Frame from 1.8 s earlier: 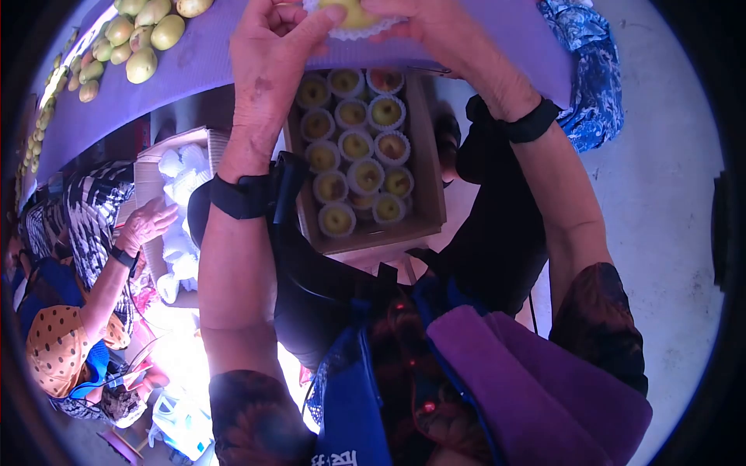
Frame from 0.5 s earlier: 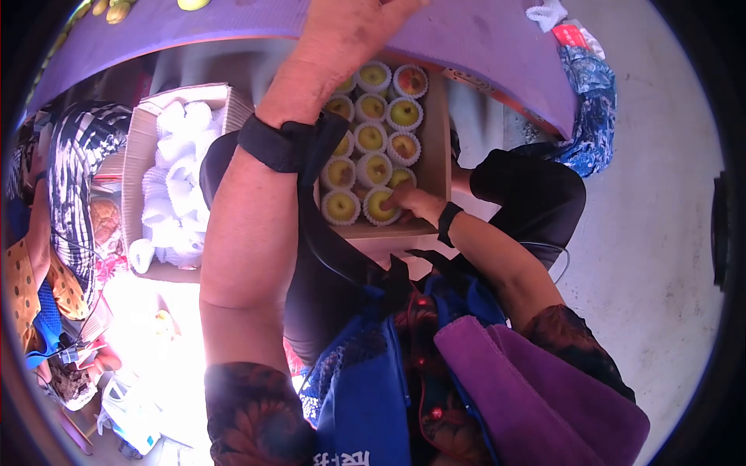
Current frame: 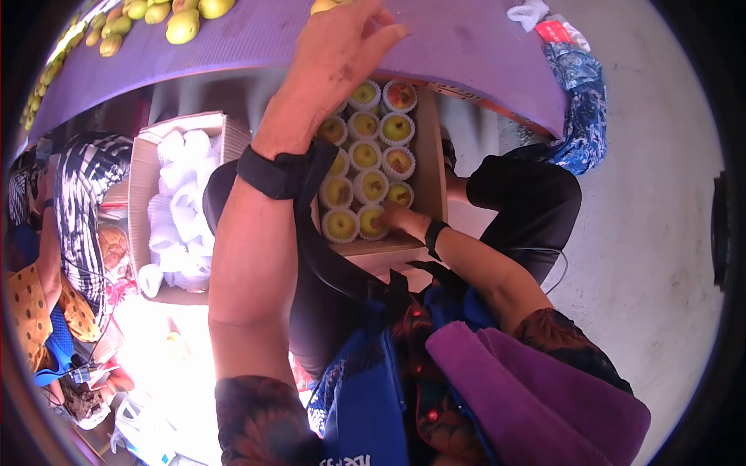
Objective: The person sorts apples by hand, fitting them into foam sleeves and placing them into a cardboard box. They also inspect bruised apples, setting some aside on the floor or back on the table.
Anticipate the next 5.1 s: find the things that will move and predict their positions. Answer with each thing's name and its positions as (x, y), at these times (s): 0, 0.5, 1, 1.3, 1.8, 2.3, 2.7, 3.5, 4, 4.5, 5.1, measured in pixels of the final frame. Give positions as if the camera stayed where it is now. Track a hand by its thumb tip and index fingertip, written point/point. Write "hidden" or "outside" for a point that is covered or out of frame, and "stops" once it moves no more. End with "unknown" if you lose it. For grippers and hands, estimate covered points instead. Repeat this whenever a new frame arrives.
white foam sleeve: (528, 14) (528, 14) (528, 14) (528, 14) (528, 14) (528, 14) (530, 13) (402, 17) (388, 29) (385, 40) (365, 70)
left hand: (400, 34)/(385, 24) (373, 12)/(365, 12) (393, 31)/(359, 57) (392, 62)/(359, 75) (359, 24)/(337, 42) (370, 30)/(347, 42) (380, 39)/(364, 45) (391, 42)/(372, 10) (351, 37)/(351, 8) (349, 45)/(350, 22) (346, 63)/(338, 43)
right hand: (370, 225)/(373, 214) (379, 227)/(389, 213) (411, 175)/(400, 147) (428, 131)/(415, 106) (369, 14)/(370, 0) (436, 10)/outside (510, 14)/(523, 10) (417, 29)/(423, 25) (420, 30)/(417, 12) (422, 33)/(421, 30) (384, 48)/(382, 43)

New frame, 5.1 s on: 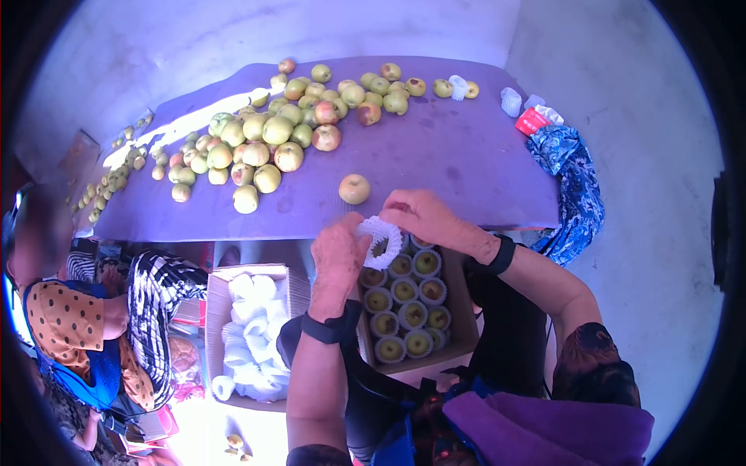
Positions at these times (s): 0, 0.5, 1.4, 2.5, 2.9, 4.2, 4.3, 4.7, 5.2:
yellow blushed apple: (354, 189) (351, 189) (369, 194) (392, 201) (388, 215) (389, 205) (389, 206) (420, 233) (437, 323)
white foam sleeve: (380, 242) (362, 237) (371, 217) (385, 217) (387, 233) (394, 226) (395, 229) (419, 258) (433, 334)
left hand: (368, 236)/(360, 222) (348, 233)/(341, 228) (350, 198)/(341, 195) (369, 204)/(367, 198) (397, 215)/(375, 206) (389, 205)/(374, 190) (392, 207)/(376, 191) (356, 196)/(351, 191) (376, 223)/(364, 210)
right hand: (390, 222)/(389, 216) (353, 202)/(339, 174) (380, 209)/(370, 185) (394, 219)/(393, 187) (397, 233)/(382, 199) (394, 215)/(386, 191) (393, 215)/(386, 190) (427, 239)/(417, 214) (436, 331)/(436, 308)

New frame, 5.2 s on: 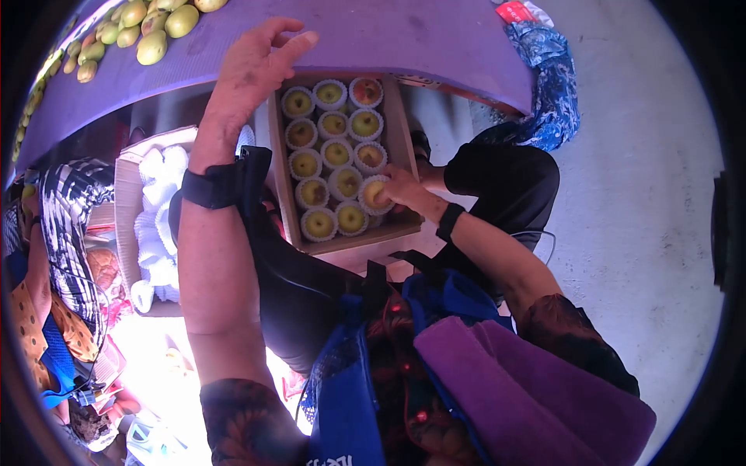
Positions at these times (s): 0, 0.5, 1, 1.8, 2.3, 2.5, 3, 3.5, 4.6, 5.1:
left hand: (314, 37)/(299, 30) (327, 69)/(310, 48) (328, 81)/(313, 54) (336, 85)/(322, 65) (331, 88)/(319, 74) (329, 93)/(319, 74) (329, 91)/(316, 70) (322, 103)/(303, 98) (334, 85)/(323, 69) (312, 67)/(297, 48)
right hand: (375, 203)/(375, 177) (380, 190)/(378, 177) (378, 182)/(382, 173) (376, 193)/(370, 186) (376, 186)/(372, 184) (375, 191)/(372, 187) (371, 196)/(369, 190) (350, 107)/(337, 99) outside outside

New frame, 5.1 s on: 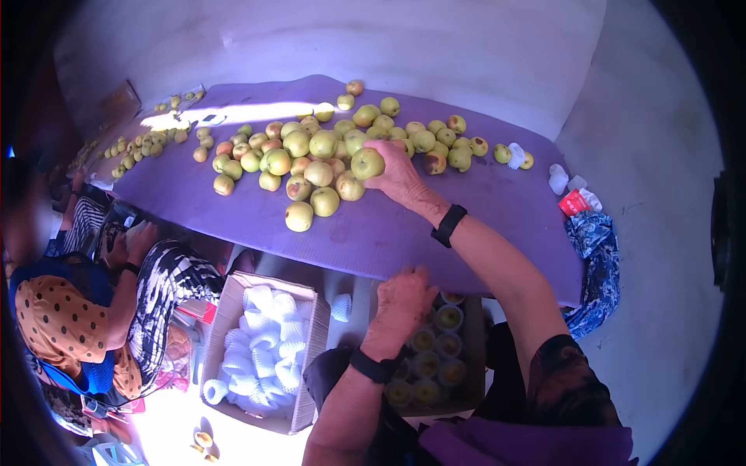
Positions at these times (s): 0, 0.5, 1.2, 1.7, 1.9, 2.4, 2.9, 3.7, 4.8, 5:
large green apple: (368, 164) (441, 255) (463, 277) (444, 238) (444, 240) (426, 249) (412, 244) (398, 263) (497, 373) (493, 369)
white foam sleeve: hidden hidden hidden hidden hidden (284, 345) (281, 339) (402, 330) (501, 375) (503, 374)
left hand: (430, 292)/(421, 273) (445, 284)/(447, 230) (473, 297)/(480, 257) (448, 253)/(431, 230) (441, 259)/(427, 232) (420, 270)/(401, 239) (402, 268)/(385, 239) (405, 277)/(394, 251) (509, 389)/(506, 357) (509, 386)/(504, 357)
right hand: (367, 182)/(369, 145) (451, 262)/(445, 244) (470, 270)/(466, 271) (429, 316)/(423, 318) (377, 332)/(370, 321) (296, 353)/(285, 353) (284, 335)/(277, 329) (390, 318)/(383, 311) (506, 348)/(507, 341) (505, 350)/(508, 344)

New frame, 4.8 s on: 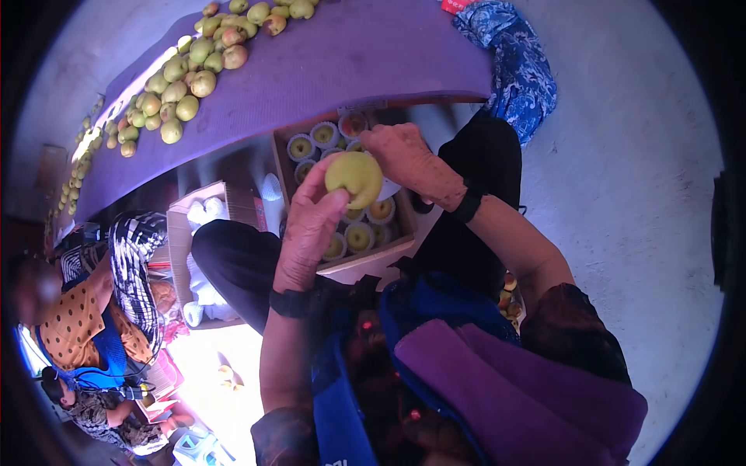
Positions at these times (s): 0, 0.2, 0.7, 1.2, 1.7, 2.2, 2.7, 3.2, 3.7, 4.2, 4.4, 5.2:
large green apple: (353, 179) (363, 179) (360, 190) (350, 205) (327, 195) (323, 192) (321, 189) (329, 194) (332, 202) (342, 210) (339, 211) (336, 202)
white foam sleeve: (386, 186) (385, 184) (357, 160) (335, 173) (328, 173) (343, 186) (335, 182) (332, 194) (330, 201) (343, 212) (340, 213) (336, 200)
left hand: (337, 189)/(337, 155) (360, 189)/(354, 159) (359, 201)/(351, 172) (351, 221)/(340, 182) (334, 203)/(320, 177) (321, 198)/(312, 177) (318, 195)/(312, 181) (301, 200)/(297, 187) (299, 213)/(292, 187) (319, 210)/(320, 203) (307, 210)/(312, 207) (338, 203)/(326, 185)
right hand: (376, 152)/(374, 145) (372, 155)/(374, 148) (362, 157)/(362, 155) (340, 171)/(343, 165) (345, 175)/(344, 166) (343, 180)/(339, 173) (329, 195)/(324, 164) (336, 202)/(322, 170) (337, 216)/(322, 180) (348, 219)/(328, 185) stops

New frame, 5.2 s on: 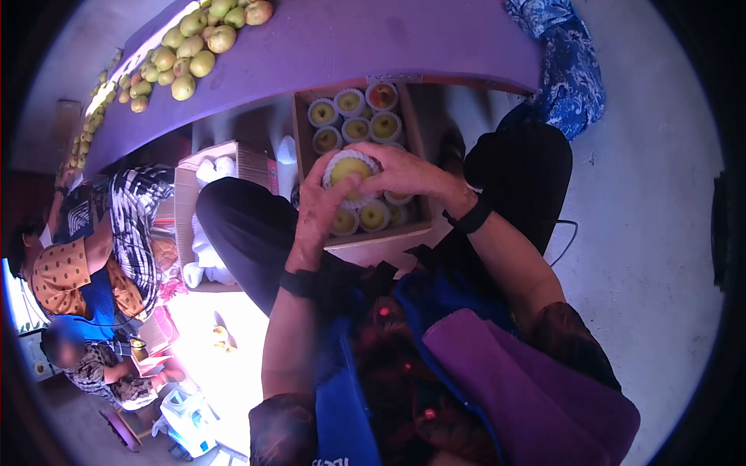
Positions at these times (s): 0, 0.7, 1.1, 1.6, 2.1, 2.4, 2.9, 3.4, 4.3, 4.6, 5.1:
large green apple: (351, 177) (372, 201) (370, 199) (381, 208) (398, 210) (398, 198) (397, 178) (412, 193) (411, 176) (411, 187) (400, 205)
white foam sleeve: (351, 175) (373, 205) (371, 202) (382, 210) (398, 213) (398, 201) (396, 180) (411, 195) (408, 178) (409, 188) (396, 205)
left hand: (353, 179)/(343, 156) (377, 198)/(369, 176) (377, 200)/(368, 179) (384, 205)/(380, 190) (402, 210)/(409, 193) (399, 200)/(400, 177) (384, 165)/(384, 154) (394, 188)/(396, 178) (402, 190)/(412, 179) (409, 195)/(417, 185) (401, 189)/(407, 181)
right hand: (360, 196)/(346, 161) (383, 186)/(372, 140) (407, 209)/(409, 208) (406, 193)/(405, 191) (414, 182)/(408, 182) (406, 200)/(391, 165) (404, 187)/(391, 162) (425, 201)/(405, 180) (423, 184)/(403, 165) (425, 192)/(402, 175) (412, 208)/(390, 191)

